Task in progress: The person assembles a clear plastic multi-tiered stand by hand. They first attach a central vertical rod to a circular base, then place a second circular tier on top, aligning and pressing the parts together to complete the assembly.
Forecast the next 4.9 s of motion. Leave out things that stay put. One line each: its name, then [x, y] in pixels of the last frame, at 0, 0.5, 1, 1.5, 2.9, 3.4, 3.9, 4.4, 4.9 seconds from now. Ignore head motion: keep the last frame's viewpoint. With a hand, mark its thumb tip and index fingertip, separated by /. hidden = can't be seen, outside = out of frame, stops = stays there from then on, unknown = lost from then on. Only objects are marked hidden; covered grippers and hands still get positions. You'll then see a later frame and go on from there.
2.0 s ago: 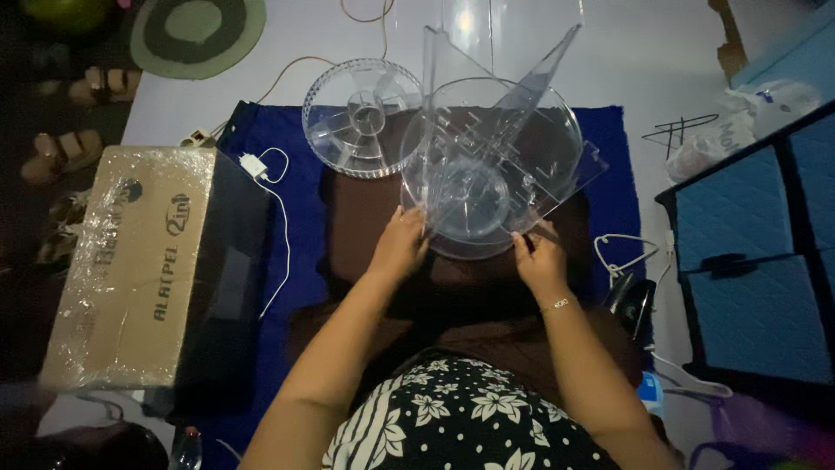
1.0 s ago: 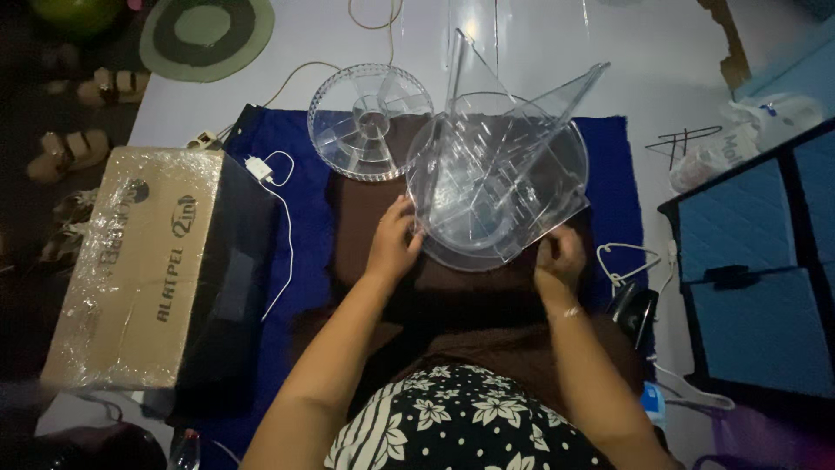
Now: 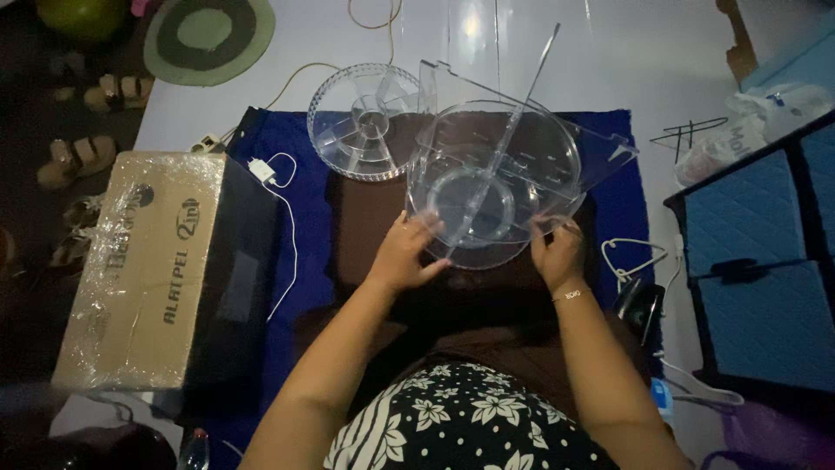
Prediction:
clear plastic stand base with upright dividers: [496, 174] [497, 175] [492, 179] [493, 183] [492, 192] stops
clear round compartment tray with faceted rim: [369, 123] [369, 123] [369, 123] [369, 123] [371, 120] [364, 86] [429, 18] [519, 88] [517, 118]
left hand: [446, 264]/[441, 227] [434, 242]/[436, 226] [415, 221]/[407, 198] [413, 218]/[408, 194] [357, 145]/[338, 168] [325, 108]/[339, 121] [318, 50]/[333, 35] [402, 120]/[403, 90] [425, 158]/[414, 124]
right hand: [532, 223]/[538, 221] [520, 246]/[528, 247] [538, 211]/[561, 188] [538, 203]/[549, 197] [538, 210]/[542, 206] [536, 209]/[539, 203] [536, 211]/[541, 202] [531, 211]/[537, 205] [527, 212]/[532, 203]

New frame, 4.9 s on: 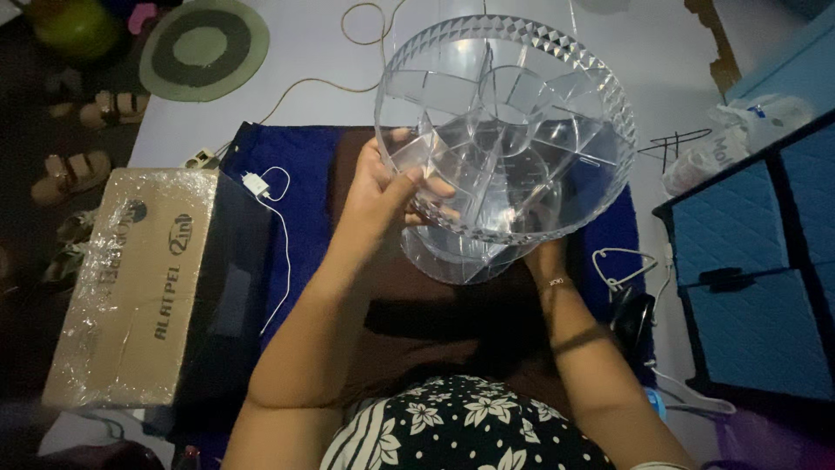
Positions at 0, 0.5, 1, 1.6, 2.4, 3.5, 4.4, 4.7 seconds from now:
left hand: [416, 168]/[406, 135] [419, 174]/[403, 141] [447, 221]/[414, 161] [499, 254]/[488, 247] [494, 260]/[496, 204] [433, 223]/[420, 179] [499, 232]/[503, 206] [487, 232]/[496, 208]
right hand: [520, 219]/[525, 210] [522, 215]/[527, 204] [620, 239]/[631, 229] [511, 245]/[534, 221] [539, 234]/[562, 225] [612, 246]/[636, 238] [497, 240]/[524, 235] [495, 239]/[520, 235]

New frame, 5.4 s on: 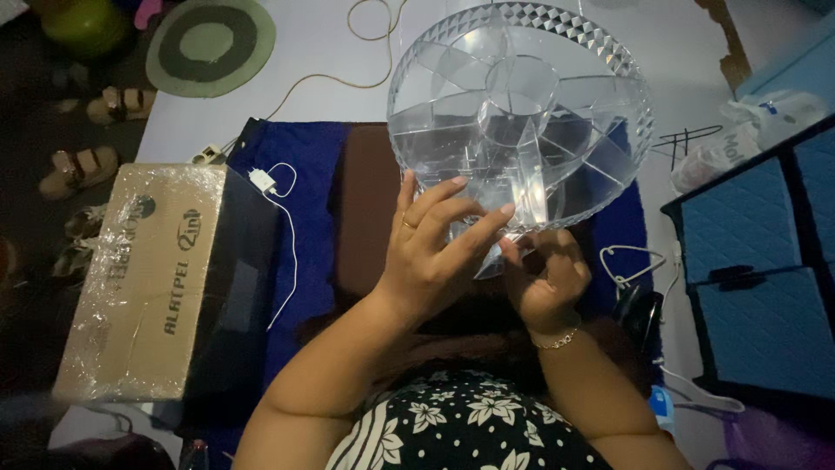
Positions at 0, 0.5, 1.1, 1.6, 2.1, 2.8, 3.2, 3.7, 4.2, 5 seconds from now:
left hand: [495, 228]/[510, 208] [495, 230]/[510, 207] [488, 235]/[499, 212] [462, 240]/[452, 192] [439, 246]/[448, 184] [500, 225]/[536, 203] [491, 232]/[525, 214] [425, 200]/[443, 174] [507, 242]/[536, 215] [495, 228]/[529, 216]
right hand: [502, 238]/[523, 240] [502, 237]/[520, 242] [495, 237]/[514, 240] [498, 261]/[510, 247] [544, 229]/[592, 209] [514, 233]/[538, 229] [510, 233]/[533, 229] [564, 237]/[578, 223] [552, 224]/[569, 219] [539, 227]/[554, 221]

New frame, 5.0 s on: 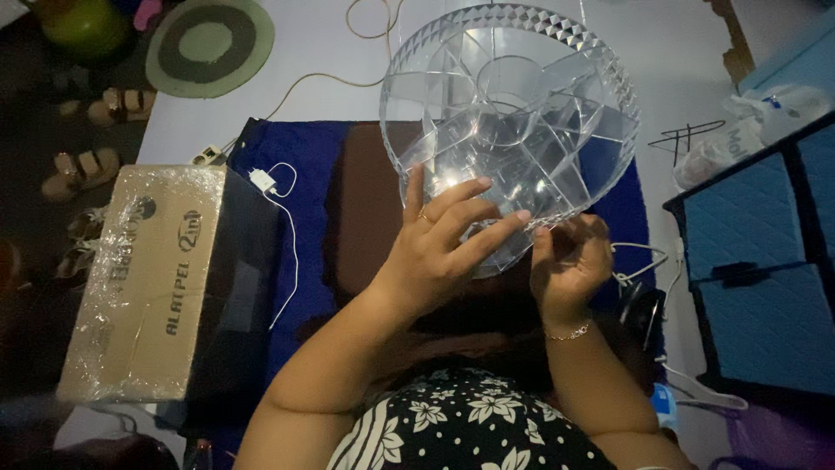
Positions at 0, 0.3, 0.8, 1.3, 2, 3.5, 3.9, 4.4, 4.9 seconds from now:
left hand: [494, 227]/[527, 214] [465, 218]/[487, 210] [434, 208]/[452, 183] [480, 241]/[508, 218] [463, 167]/[422, 76] [454, 162]/[423, 82] [451, 217]/[420, 170] [433, 211]/[428, 198] [460, 247]/[431, 197]
right hand: [538, 225]/[554, 219] [516, 237]/[534, 237] [566, 224]/[611, 220] [536, 226]/[556, 222] [565, 179]/[647, 83] [602, 148]/[594, 79] [578, 227]/[612, 192] [542, 218]/[546, 210] [514, 242]/[530, 205]

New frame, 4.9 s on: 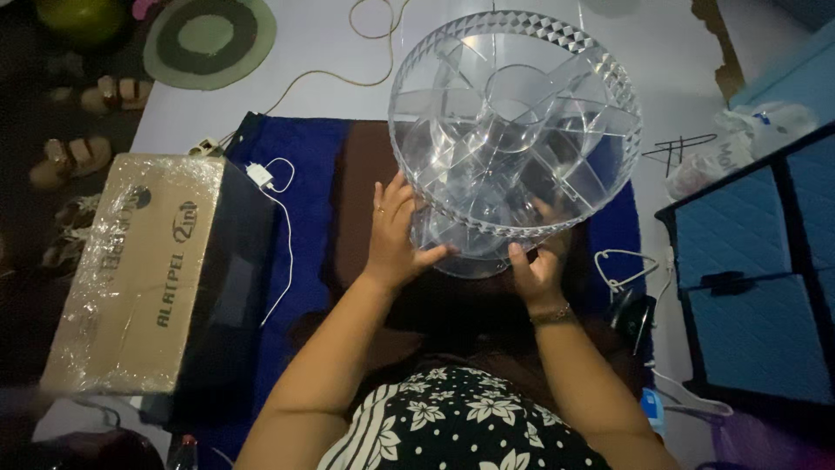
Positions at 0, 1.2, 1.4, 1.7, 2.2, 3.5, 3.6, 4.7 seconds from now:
left hand: [455, 249]/[427, 198] [426, 222]/[434, 199] [423, 214]/[393, 166] [453, 255]/[425, 192] [423, 237]/[425, 217] [422, 229]/[411, 198] [424, 230]/[398, 192] [429, 231]/[381, 180]
right hand: [509, 245]/[525, 210] [528, 238]/[528, 225] [513, 257]/[516, 241] [538, 226]/[592, 195] [522, 237]/[574, 212] [563, 243]/[574, 207] [568, 221]/[577, 194] [592, 203]/[597, 181]

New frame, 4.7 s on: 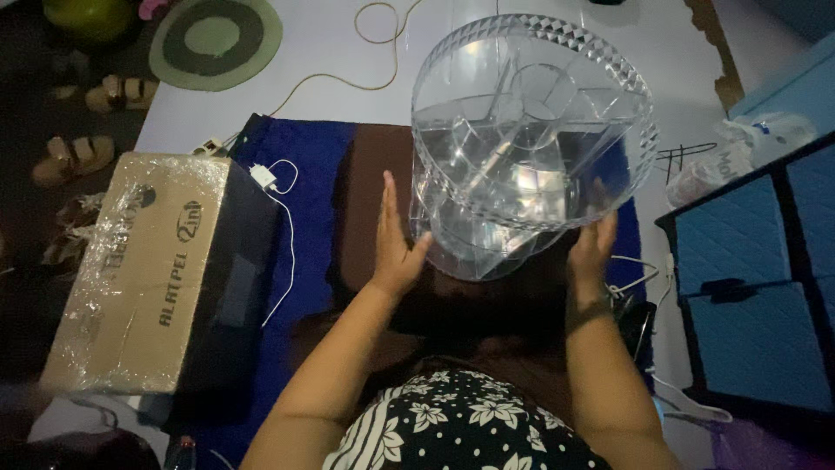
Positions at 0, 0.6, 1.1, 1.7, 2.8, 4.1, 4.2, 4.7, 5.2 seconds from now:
clear round compartment tray with faceted rim: [534, 121] [532, 118] [534, 112] [542, 119] [540, 119] [513, 116] [516, 114] [526, 115] [523, 114]
left hand: [434, 232]/[386, 180] [437, 217]/[399, 153] [422, 199]/[400, 155] [442, 220]/[440, 188] [448, 232]/[417, 169] [516, 257]/[490, 203] [506, 264]/[477, 202] [484, 257]/[494, 225] [470, 267]/[475, 192]
right hand: [595, 209]/[601, 186] [583, 204]/[564, 170] [606, 228]/[603, 205] [549, 235]/[548, 210] [544, 269]/[574, 216] [575, 210]/[563, 221] [565, 221]/[556, 228] [559, 227]/[539, 230] [578, 233]/[608, 200]

